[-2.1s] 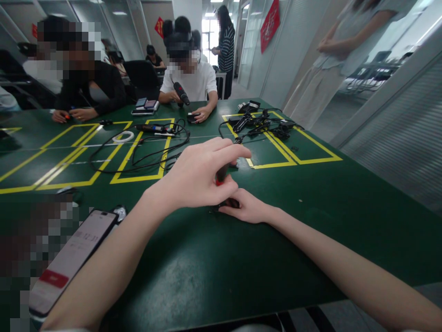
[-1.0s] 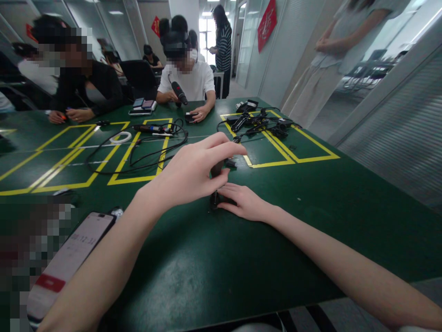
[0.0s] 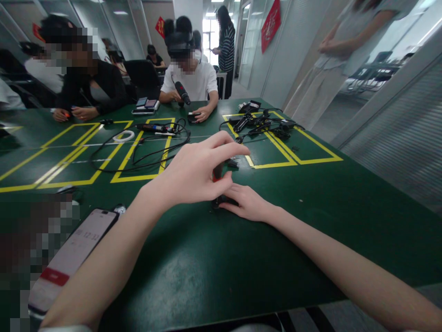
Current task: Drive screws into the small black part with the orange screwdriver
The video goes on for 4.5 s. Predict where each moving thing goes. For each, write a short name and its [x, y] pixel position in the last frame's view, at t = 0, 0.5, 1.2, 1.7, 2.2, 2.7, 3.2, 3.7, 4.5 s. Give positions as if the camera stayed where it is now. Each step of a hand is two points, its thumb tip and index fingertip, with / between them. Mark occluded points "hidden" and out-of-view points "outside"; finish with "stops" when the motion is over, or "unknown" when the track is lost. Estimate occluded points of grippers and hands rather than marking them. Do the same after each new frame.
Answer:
left hand: [227, 172]/[246, 159] [225, 172]/[247, 160] [224, 173]/[233, 167] [220, 170]/[236, 170] [227, 169]/[249, 164] [227, 168]/[253, 158] [224, 175]/[252, 162] [229, 170]/[250, 159] [231, 174]/[248, 151]

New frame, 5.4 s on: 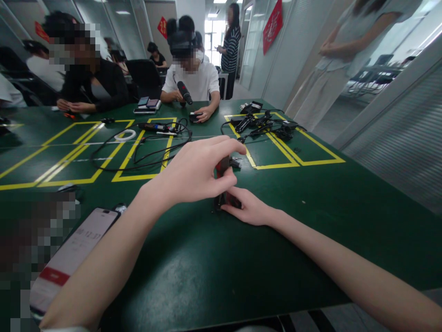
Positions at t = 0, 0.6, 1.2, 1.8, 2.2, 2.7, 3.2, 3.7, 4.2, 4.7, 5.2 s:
left hand: [227, 169]/[243, 158] [232, 170]/[249, 161] [226, 173]/[253, 162] [227, 172]/[252, 162] [229, 170]/[253, 158] [231, 171]/[255, 149] [233, 167]/[231, 161] [219, 179]/[227, 171] [218, 177]/[224, 172] stops

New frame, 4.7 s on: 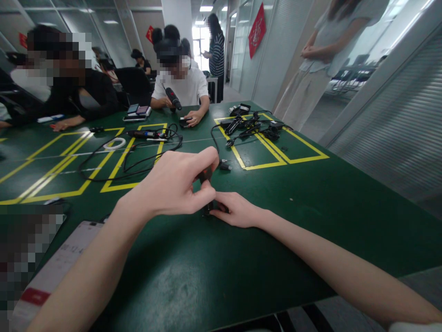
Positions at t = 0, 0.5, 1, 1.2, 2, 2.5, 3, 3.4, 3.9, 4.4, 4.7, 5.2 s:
left hand: [204, 183]/[208, 178] [204, 184]/[207, 179] [204, 182]/[209, 176] [204, 181]/[210, 175] [216, 176]/[212, 176] [211, 180]/[212, 175] [208, 181]/[217, 173] [210, 176]/[219, 168] [208, 176]/[219, 165] [216, 176]/[216, 169] [212, 177]/[221, 169] [215, 176]/[220, 168]

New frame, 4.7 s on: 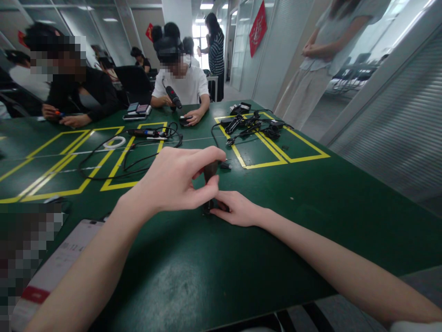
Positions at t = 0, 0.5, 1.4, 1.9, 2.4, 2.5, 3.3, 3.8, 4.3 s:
left hand: [213, 176]/[221, 167] [216, 174]/[220, 167] [213, 172]/[222, 160] [213, 174]/[219, 168] [208, 174]/[220, 167] [207, 174]/[221, 166] [209, 171]/[217, 166] [221, 171]/[204, 173] [230, 164]/[242, 164]

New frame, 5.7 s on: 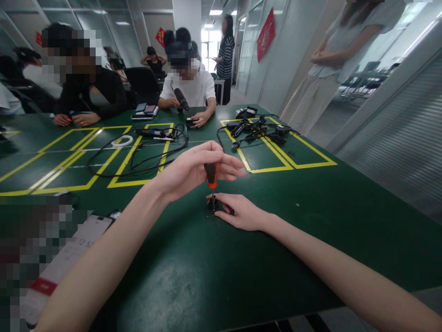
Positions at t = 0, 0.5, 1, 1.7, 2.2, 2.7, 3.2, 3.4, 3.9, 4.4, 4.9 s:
orange and black screwdriver: [211, 177] [214, 177] [214, 174] [217, 178] [215, 180] [215, 180] [220, 181] [214, 179] [219, 179] [216, 177] [213, 179]
left hand: [230, 156]/[218, 160] [226, 159]/[220, 165] [220, 151]/[219, 164] [227, 153]/[233, 170] [233, 156]/[242, 166] [244, 170]/[227, 163] [241, 171]/[234, 169] [240, 164]/[227, 160] [233, 159]/[236, 170] [227, 148]/[234, 174] [242, 156]/[233, 166]
right hand: [215, 213]/[207, 201] [213, 214]/[207, 201] [213, 214]/[207, 203] [213, 214]/[209, 204] stops

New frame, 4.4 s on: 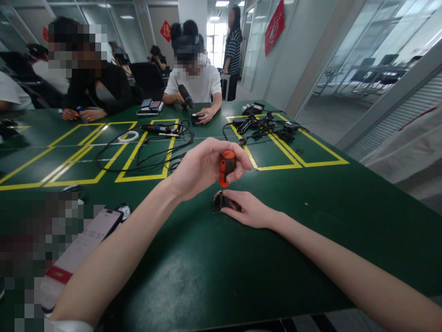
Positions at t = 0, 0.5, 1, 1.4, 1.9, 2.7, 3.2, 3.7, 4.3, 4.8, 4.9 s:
left hand: [239, 143]/[245, 169] [255, 150]/[243, 161] [259, 167]/[233, 164] [237, 145]/[242, 174] [237, 148]/[243, 162] [233, 146]/[248, 174] [238, 150]/[242, 162] [236, 155]/[231, 160] [240, 152]/[232, 158] [238, 158]/[228, 154] [237, 157]/[233, 152]

